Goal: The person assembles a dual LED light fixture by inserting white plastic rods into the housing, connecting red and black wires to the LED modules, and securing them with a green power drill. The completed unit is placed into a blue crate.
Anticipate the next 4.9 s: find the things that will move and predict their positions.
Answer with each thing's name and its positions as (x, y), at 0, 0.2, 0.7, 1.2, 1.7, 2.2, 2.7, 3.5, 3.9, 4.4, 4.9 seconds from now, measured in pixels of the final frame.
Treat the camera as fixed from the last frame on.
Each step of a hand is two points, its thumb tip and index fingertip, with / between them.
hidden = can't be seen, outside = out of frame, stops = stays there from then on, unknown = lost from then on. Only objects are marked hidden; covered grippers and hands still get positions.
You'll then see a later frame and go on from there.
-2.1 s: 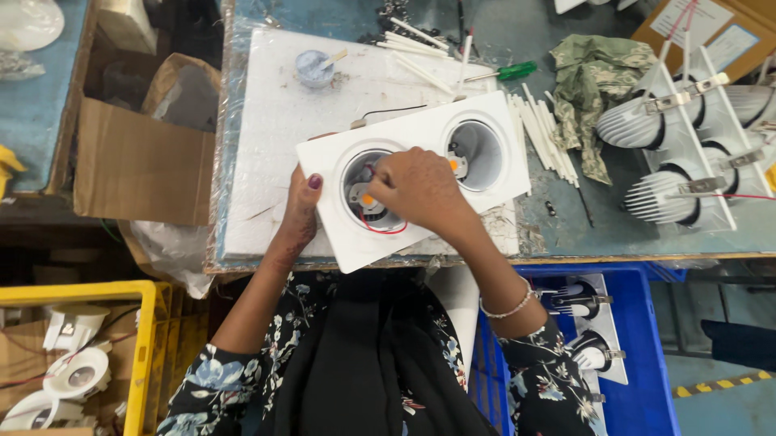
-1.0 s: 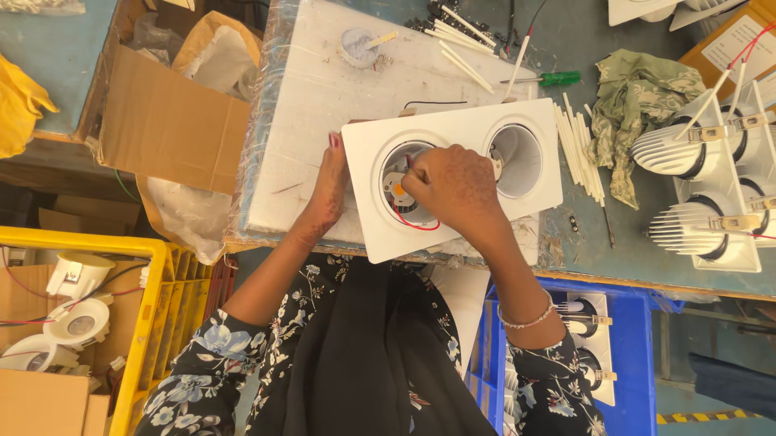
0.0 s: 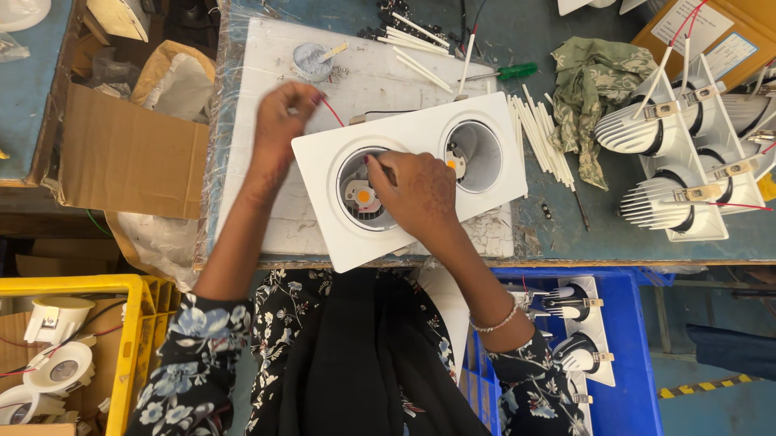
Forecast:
white dual LED light fixture: (412, 177) (410, 177) (423, 174) (413, 190) (418, 191) (410, 202) stops
white plastic sleeve rod: hidden hidden hidden hidden hidden hidden hidden (591, 51) (601, 68) (608, 59) (553, 54)
red wire: (332, 111) (303, 81) (370, 178) (370, 178) (455, 107) (441, 66) (443, 67) (462, 79) (464, 78) (469, 84) (448, 111)
left hand: (318, 96)/(322, 97) (266, 39)/(263, 44) (353, 164)/(325, 112) (381, 111)/(315, 125) (433, 130)/(417, 141) (406, 91)/(419, 92) (417, 80)/(429, 81) (440, 87)/(449, 89) (443, 86)/(455, 77) (455, 86)/(468, 71) (459, 103)/(462, 98)
right hand: (369, 163)/(379, 178) (390, 166)/(385, 174) (501, 141)/(514, 119) (506, 183)/(523, 166) (507, 188)/(522, 172) (541, 168)/(552, 165) (554, 158)/(559, 158) (510, 67)/(507, 53) (516, 66)/(515, 56) (496, 68)/(497, 58) (470, 82)/(473, 76)

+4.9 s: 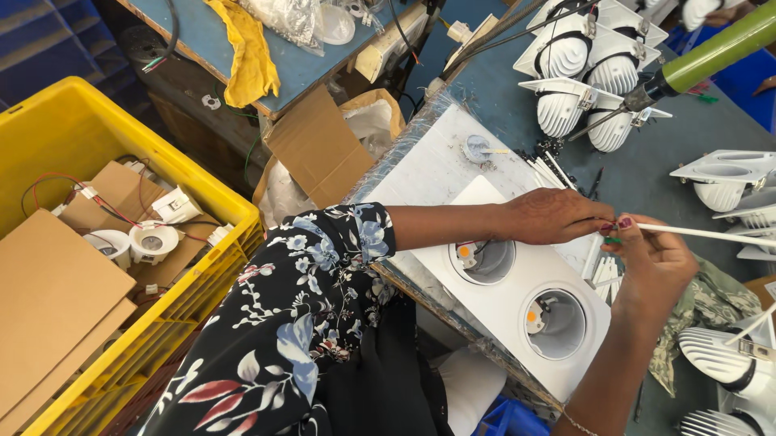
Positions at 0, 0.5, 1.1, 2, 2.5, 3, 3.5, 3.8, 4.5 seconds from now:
white dual LED light fixture: (515, 286) (526, 286) (522, 304) (505, 310) (515, 317) (520, 315) (518, 321) stops
white plastic sleeve rod: (709, 234) (687, 207) (588, 218) (523, 239) (520, 246) hidden hidden hidden (525, 256)
red wire: (606, 226) (568, 215) (498, 254) (492, 263) stops
left hand: (604, 229)/(603, 228) (550, 197)/(554, 201) (523, 230)/(525, 239) (493, 225)/(494, 237) (499, 241)/(499, 249) (484, 214)/(504, 235) (503, 245)/(510, 258) stops
right hand: (626, 219)/(628, 217) (607, 217)/(608, 206) (569, 217)/(565, 216) (540, 227)/(537, 253) (533, 238)/(535, 256) (536, 241)/(535, 258) (534, 241)/(534, 258) (536, 242)/(540, 263) (538, 241)/(542, 266)

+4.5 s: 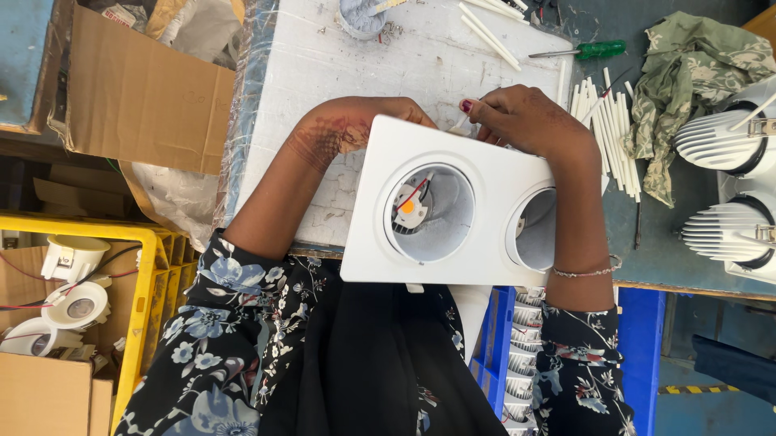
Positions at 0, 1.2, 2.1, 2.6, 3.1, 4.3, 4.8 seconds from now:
white dual LED light fixture: (478, 214) (477, 210) (481, 200) (481, 209) (484, 205) (468, 178) (491, 212)
white plastic sleeve rod: (461, 122) (478, 91) (487, 127) stops
left hand: (420, 144)/(435, 149) (406, 123)/(420, 127) (409, 156)/(455, 117) (430, 171)/(423, 159) (411, 176)/(410, 163) (416, 160)/(425, 137) (411, 181)/(423, 160)
right hand: (467, 106)/(484, 132) (502, 79)/(512, 100) (512, 150)/(531, 148) (495, 142)/(520, 162) (497, 148)/(528, 151) (495, 110)/(515, 113) (476, 191)/(504, 155)

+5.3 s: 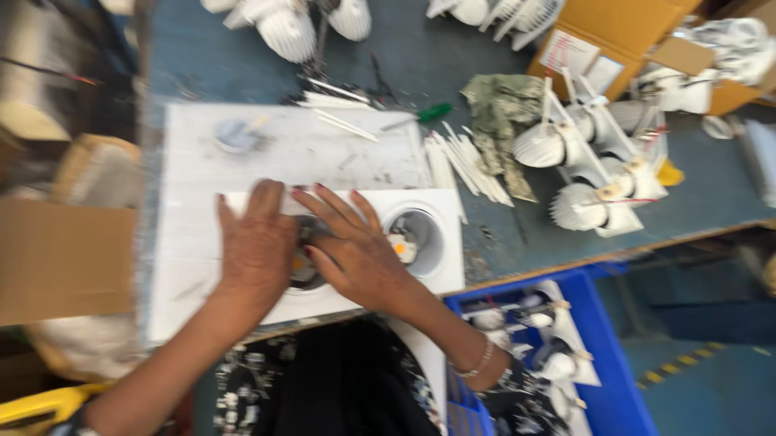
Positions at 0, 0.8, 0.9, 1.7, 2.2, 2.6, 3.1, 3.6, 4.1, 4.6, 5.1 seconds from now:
left hand: (287, 241)/(288, 227) (302, 256)/(291, 252) (303, 256)/(293, 250) (298, 251)/(295, 258) (295, 260)/(295, 258) (301, 257)/(296, 260) (278, 200)/(296, 195) (305, 214)/(325, 204) (298, 221)/(321, 207) (296, 222)/(321, 205) (199, 226)/(251, 179)
right hand: (311, 255)/(309, 250) (320, 263)/(323, 267) (320, 266)/(322, 269) (321, 266)/(315, 257) (320, 270)/(316, 263) (319, 271)/(314, 264) (321, 268)/(305, 257) (318, 270)/(305, 260) (322, 267)/(302, 255) (327, 269)/(298, 250) (321, 272)/(300, 252)

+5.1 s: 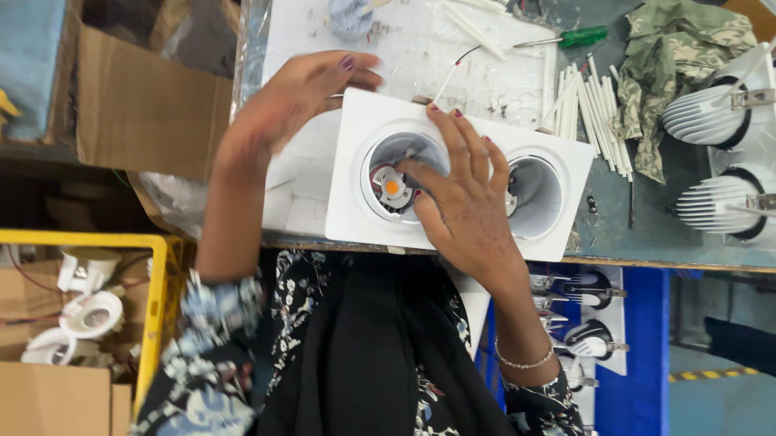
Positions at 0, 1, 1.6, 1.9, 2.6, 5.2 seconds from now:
white dual LED light fixture: (458, 182) (488, 170) (478, 164) (481, 163) (491, 170) (480, 185)
small black clip: (592, 203) (592, 203) (592, 203) (592, 203) (612, 181) hidden
left hand: (311, 103)/(373, 57) (409, 156)/(384, 141) (399, 158)/(374, 122) (404, 156)/(385, 112) (412, 168)/(393, 90) (420, 157)/(412, 166)
right hand: (420, 198)/(402, 168) outside outside outside (608, 182)/(616, 182) outside/(693, 63)

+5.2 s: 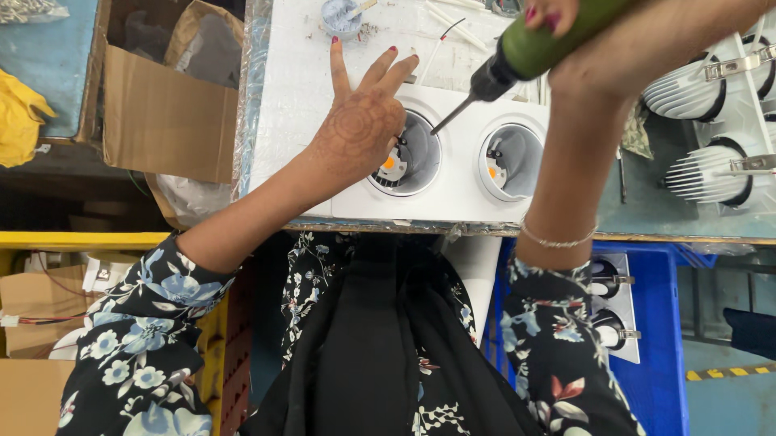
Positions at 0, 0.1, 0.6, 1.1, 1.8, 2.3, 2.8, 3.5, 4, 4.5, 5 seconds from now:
green power drill: (546, 41) (551, 50) (538, 50) (533, 51) (542, 44) (547, 41) (538, 42) (524, 42) (522, 44) (536, 43) (520, 44)
right hand: (707, 16)/(572, 9) (706, 24)/(567, 15) (686, 38)/(529, 47) (670, 34)/(527, 36) (689, 37)/(528, 58) (701, 44)/(528, 49) (676, 19)/(515, 47) (634, 25)/(503, 29) (635, 21)/(500, 22) (647, 35)/(507, 24) (635, 33)/(501, 27)

